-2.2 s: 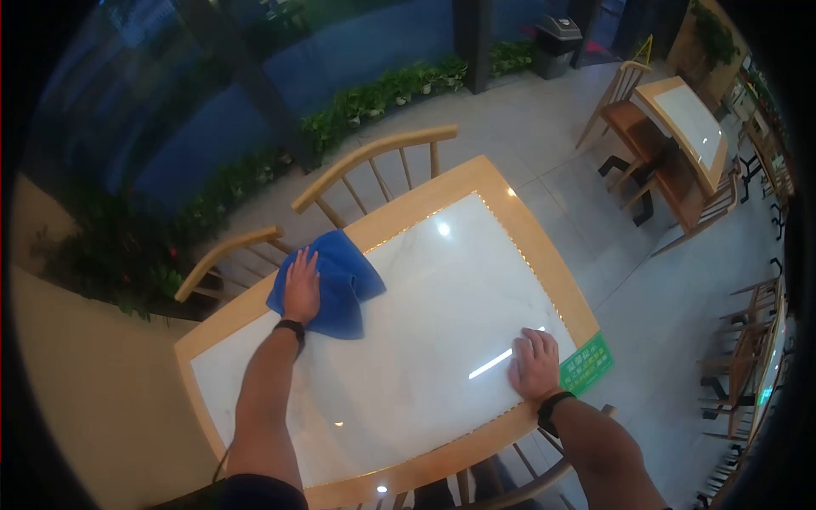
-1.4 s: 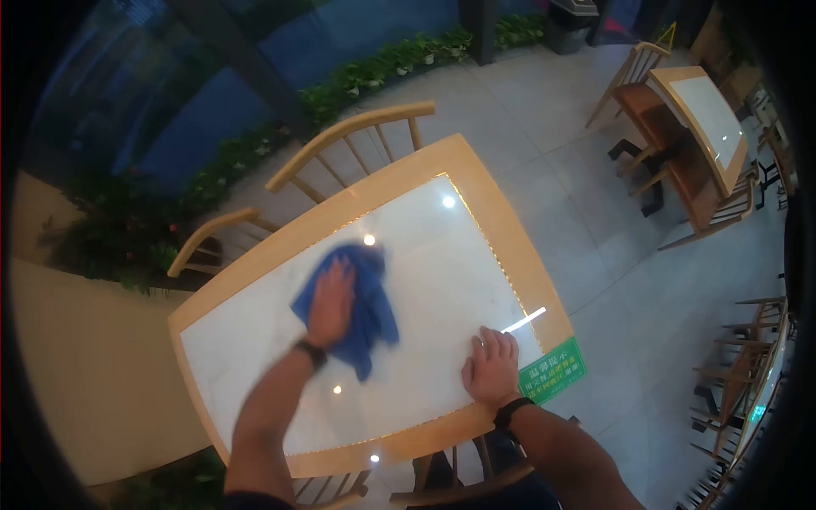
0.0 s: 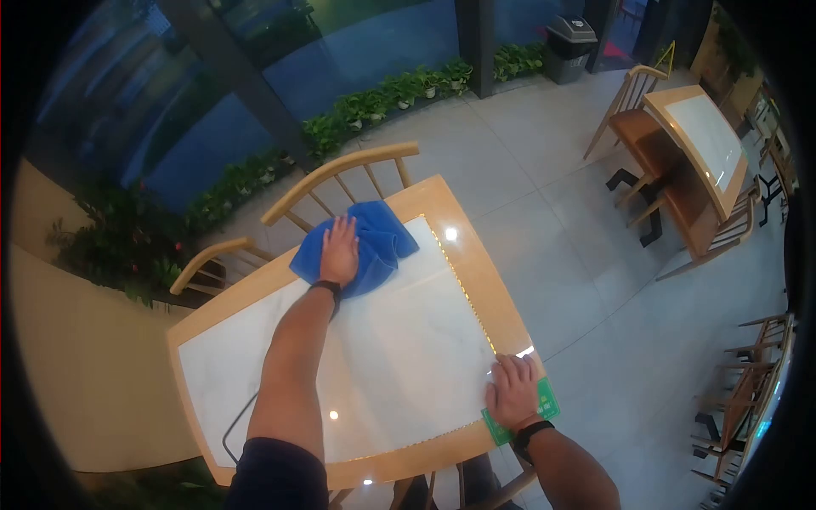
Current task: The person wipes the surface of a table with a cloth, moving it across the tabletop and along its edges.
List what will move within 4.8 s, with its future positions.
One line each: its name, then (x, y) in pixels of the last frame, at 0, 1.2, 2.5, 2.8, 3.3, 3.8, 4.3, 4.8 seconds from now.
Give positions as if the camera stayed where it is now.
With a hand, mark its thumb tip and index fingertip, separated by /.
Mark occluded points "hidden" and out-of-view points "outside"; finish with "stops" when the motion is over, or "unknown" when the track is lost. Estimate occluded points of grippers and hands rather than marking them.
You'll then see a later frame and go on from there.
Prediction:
blue cloth: (357, 247) (437, 297) (423, 222) (483, 339) (445, 236) (470, 295) (481, 286) (451, 250)
left hand: (355, 238)/(353, 220) (434, 319)/(445, 296) (346, 367)/(328, 346) stops
right hand: (490, 386)/(496, 366) (501, 383)/(502, 367) (403, 201)/(422, 178) (478, 343)/(497, 311) (440, 227)/(446, 203) (477, 289)/(486, 262) (477, 274)/(478, 246) (455, 245)/(463, 218)

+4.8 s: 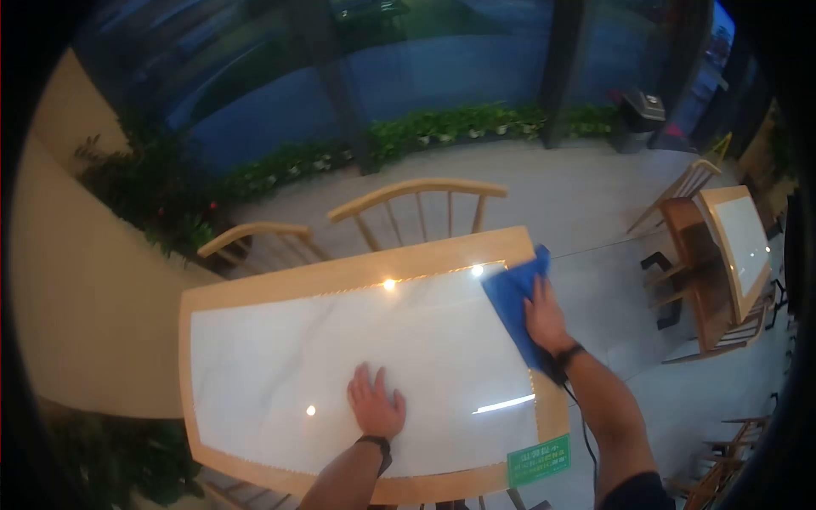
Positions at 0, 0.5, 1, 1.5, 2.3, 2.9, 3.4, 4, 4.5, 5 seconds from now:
blue cloth: (522, 303) (550, 409) (508, 292) (513, 366) (496, 447) (454, 303) (422, 440) (393, 343) (361, 306) (339, 370)
left hand: (395, 393)/(380, 370) (397, 393)/(382, 371) (394, 389)/(380, 367) (394, 391)/(381, 368) (393, 392)/(379, 370) (394, 391)/(381, 369) (305, 408)/(290, 386) (304, 409)/(289, 385) (302, 409)/(290, 386) (297, 410)/(287, 388)
right hand: (527, 300)/(540, 277) (554, 394)/(560, 369) (501, 301)/(507, 276) (513, 381)/(505, 353) (493, 483)/(473, 472) (434, 322)/(424, 299) (417, 466)/(407, 437) (376, 376)/(371, 351) (348, 318)/(349, 288) (324, 401)/(316, 378)

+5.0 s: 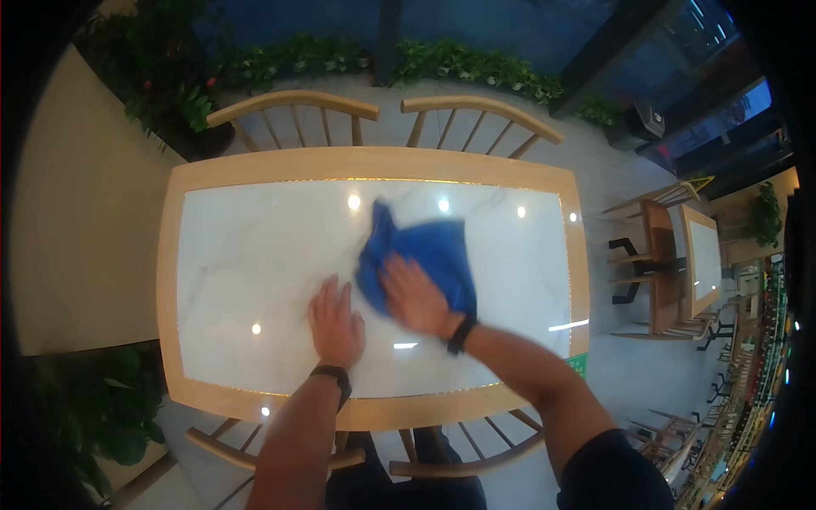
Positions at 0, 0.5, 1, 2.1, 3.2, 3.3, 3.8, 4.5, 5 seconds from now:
blue cloth: (418, 264) (329, 369) (354, 217) (275, 381) (235, 386) (239, 389) (236, 186) (213, 210) (169, 226)
left hand: (355, 314)/(346, 285) (243, 321)/(230, 295) (239, 323)/(229, 297) (206, 329)/(202, 316) (173, 337)/(157, 317) (173, 336)/(156, 317) (175, 336)/(159, 318) (162, 343)/(162, 329) (154, 340)/(154, 325)
right hand: (391, 302)/(385, 273) (330, 400)/(305, 370) (337, 229)/(344, 201) (279, 412)/(266, 397) (239, 416)/(227, 406) (253, 418)/(241, 411) (220, 186)/(225, 166) (216, 216)/(209, 195) (158, 238)/(155, 225)

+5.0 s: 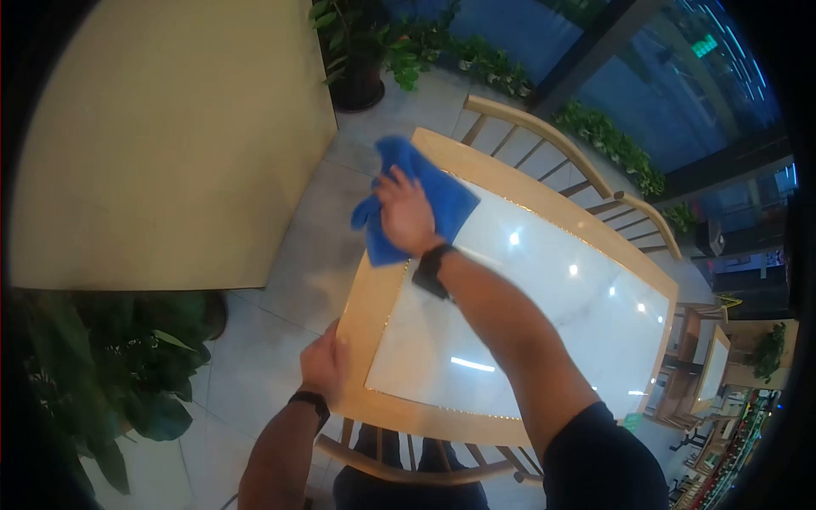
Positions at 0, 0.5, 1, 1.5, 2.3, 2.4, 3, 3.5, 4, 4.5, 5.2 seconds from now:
blue cloth: (411, 204) (371, 389) (417, 192) (342, 393) (493, 427) (492, 424) (609, 432) (596, 440) (625, 432) (615, 436) (606, 363)
left hand: (344, 340)/(340, 318) (310, 349)/(313, 345) (334, 376)/(319, 358) (265, 368)/(260, 357) (325, 373)/(315, 357) (316, 368)/(306, 355) (316, 372)/(293, 367) (314, 379)/(294, 372) (308, 381)/(292, 372) (310, 380)/(289, 368) (314, 380)/(312, 376)
right hand: (384, 210)/(379, 189) (370, 428)/(346, 421) (388, 181)/(392, 167) (337, 432)/(333, 426) (482, 451)/(474, 446) (478, 453)/(471, 448) (598, 449)/(600, 444) (593, 441)/(594, 441) (618, 436)/(617, 435) (613, 434)/(616, 435) (585, 380)/(593, 362)

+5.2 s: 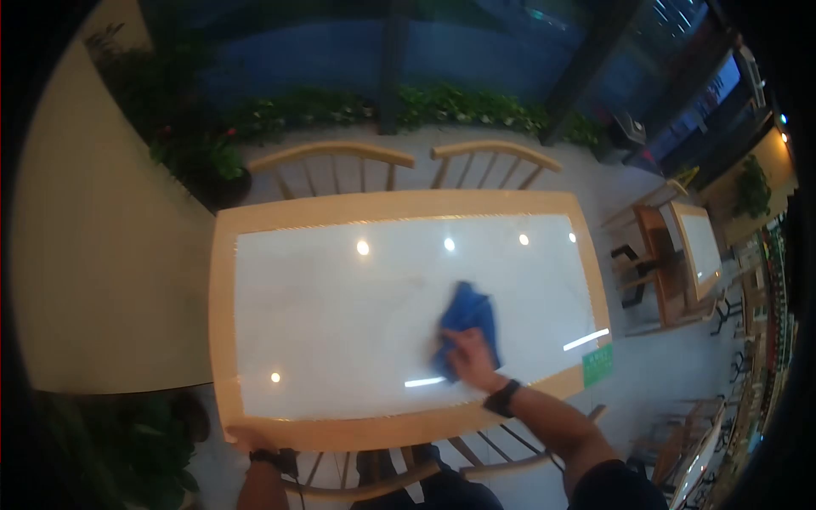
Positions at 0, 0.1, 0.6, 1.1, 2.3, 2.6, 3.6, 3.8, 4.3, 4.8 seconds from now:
blue cloth: (467, 326) (350, 320) (232, 223) (423, 204) (558, 201) (540, 202) (471, 203) (318, 212) (289, 223) (559, 203)
left hand: (226, 425)/(235, 426) (226, 426)/(236, 427) (231, 432)/(240, 433) (243, 429)/(241, 437) (231, 414)/(223, 425) (222, 420)/(217, 430) (230, 436)/(242, 436) (230, 432)/(239, 436) stops
right hand: (449, 354)/(445, 333) (334, 362)/(325, 329) (203, 242)/(209, 224) (403, 191)/(414, 190) (544, 189)/(544, 189) (524, 188)/(522, 189) (455, 190)/(463, 191) (300, 211)/(308, 207) (280, 205)/(287, 203) (551, 196)/(551, 193)

